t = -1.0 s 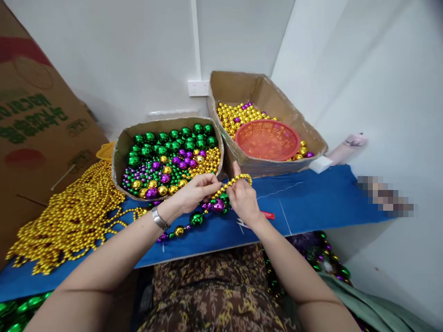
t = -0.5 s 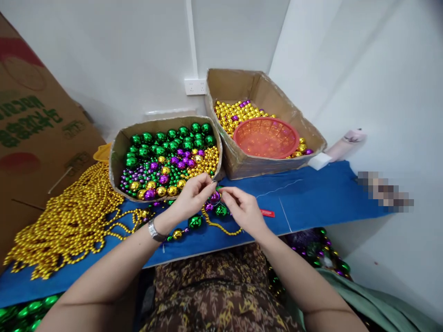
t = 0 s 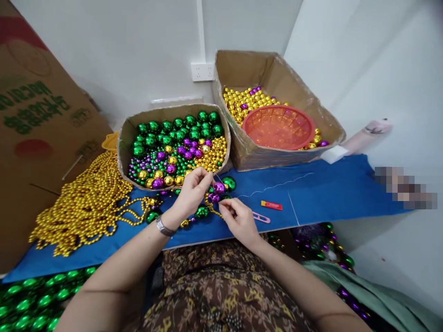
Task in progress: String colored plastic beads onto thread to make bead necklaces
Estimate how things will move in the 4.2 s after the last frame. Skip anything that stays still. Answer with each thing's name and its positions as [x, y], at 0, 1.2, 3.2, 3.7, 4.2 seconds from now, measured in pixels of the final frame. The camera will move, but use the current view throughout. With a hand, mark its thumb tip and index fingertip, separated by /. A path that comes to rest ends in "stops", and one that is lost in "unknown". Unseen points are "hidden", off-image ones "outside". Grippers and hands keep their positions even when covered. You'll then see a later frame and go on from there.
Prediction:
green, purple and gold bead necklace: [206, 203] [216, 205] hidden hidden [206, 221]
piece of white thread: [219, 177] [222, 188] hidden hidden hidden
left hand: [215, 173]/[212, 182] [219, 187]/[215, 186] unknown
right hand: [223, 207]/[220, 205] [224, 178]/[226, 184] unknown

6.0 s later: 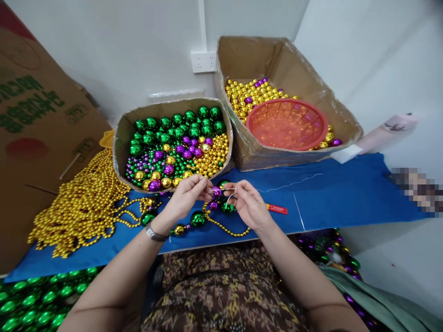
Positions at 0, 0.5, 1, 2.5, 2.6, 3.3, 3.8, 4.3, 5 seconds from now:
green, purple and gold bead necklace: [211, 208] [209, 210] [204, 213] [214, 213] [215, 211] [230, 213] [225, 209] [229, 212] [224, 202]
pink thread snips: [263, 222] [263, 222] [263, 222] [263, 222] [263, 222] [263, 222] [264, 211] [235, 196] [263, 221]
piece of white thread: [228, 196] [220, 190] [212, 186] [229, 204] [218, 191] [247, 187] [258, 192] stops
left hand: [211, 179]/[211, 187] [209, 179]/[211, 184] [205, 183]/[210, 186] [201, 188]/[202, 199] [208, 187]/[210, 198] [234, 201]/[237, 194] [227, 198]/[227, 184] [232, 206]/[236, 186] [215, 189]/[208, 164]
right hand: [237, 186]/[236, 191] [221, 196]/[221, 199] [210, 193]/[214, 193] [240, 192]/[241, 196] [229, 197]/[228, 193] [253, 168]/[250, 176] [270, 214]/[263, 210] [240, 201]/[235, 201] [266, 213]/[265, 204]

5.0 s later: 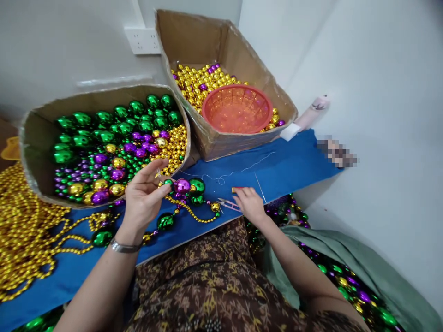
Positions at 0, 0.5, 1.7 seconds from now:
green, purple and gold bead necklace: [183, 198] [189, 205] [192, 210]
red lighter: [236, 190] [224, 185] [196, 180]
left hand: [171, 186]/[159, 161] [187, 196]/[184, 168] [195, 201]/[195, 171]
right hand: [233, 197]/[233, 189] [230, 190]/[221, 183] [195, 181]/[206, 190]

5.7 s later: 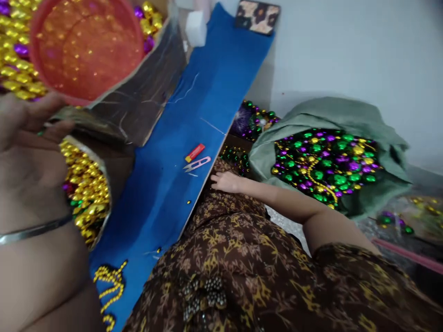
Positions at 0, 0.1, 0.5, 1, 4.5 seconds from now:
right hand: [215, 187]/[214, 187] [215, 186]/[215, 188] [205, 192]/[202, 194] [204, 204]/[200, 207] unknown

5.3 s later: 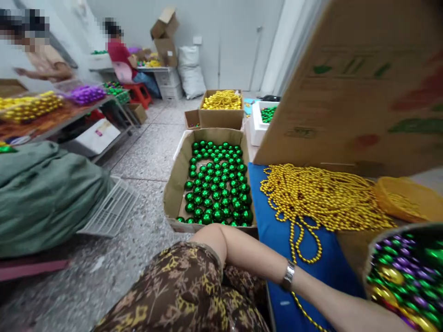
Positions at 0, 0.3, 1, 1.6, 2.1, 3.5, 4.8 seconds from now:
long gold bead strand: [349, 212] [372, 215] [388, 240] [402, 264] [408, 273] [385, 254] [382, 250]

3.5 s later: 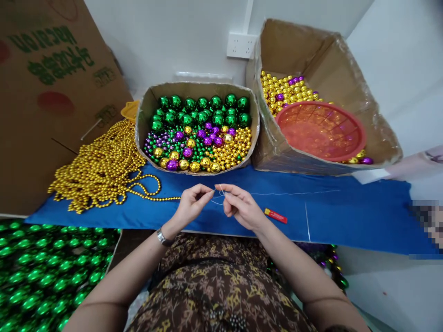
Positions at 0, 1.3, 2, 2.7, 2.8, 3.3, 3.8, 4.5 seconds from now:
long gold bead strand: [104, 171] [106, 169] [102, 172] [102, 174] [104, 173] [125, 170] [110, 168] [110, 170]
left hand: [212, 191]/[210, 194] [216, 197]/[218, 199] [221, 194]/[219, 199] [215, 194]/[211, 184] [215, 199]/[214, 187] [187, 217]/[189, 215] [176, 216]/[178, 211] [174, 218]/[176, 218]
right hand: [227, 193]/[217, 190] [219, 195]/[216, 193] [238, 176]/[238, 178] [219, 196]/[213, 193] [223, 197]/[221, 197] [258, 220]/[259, 223] stops

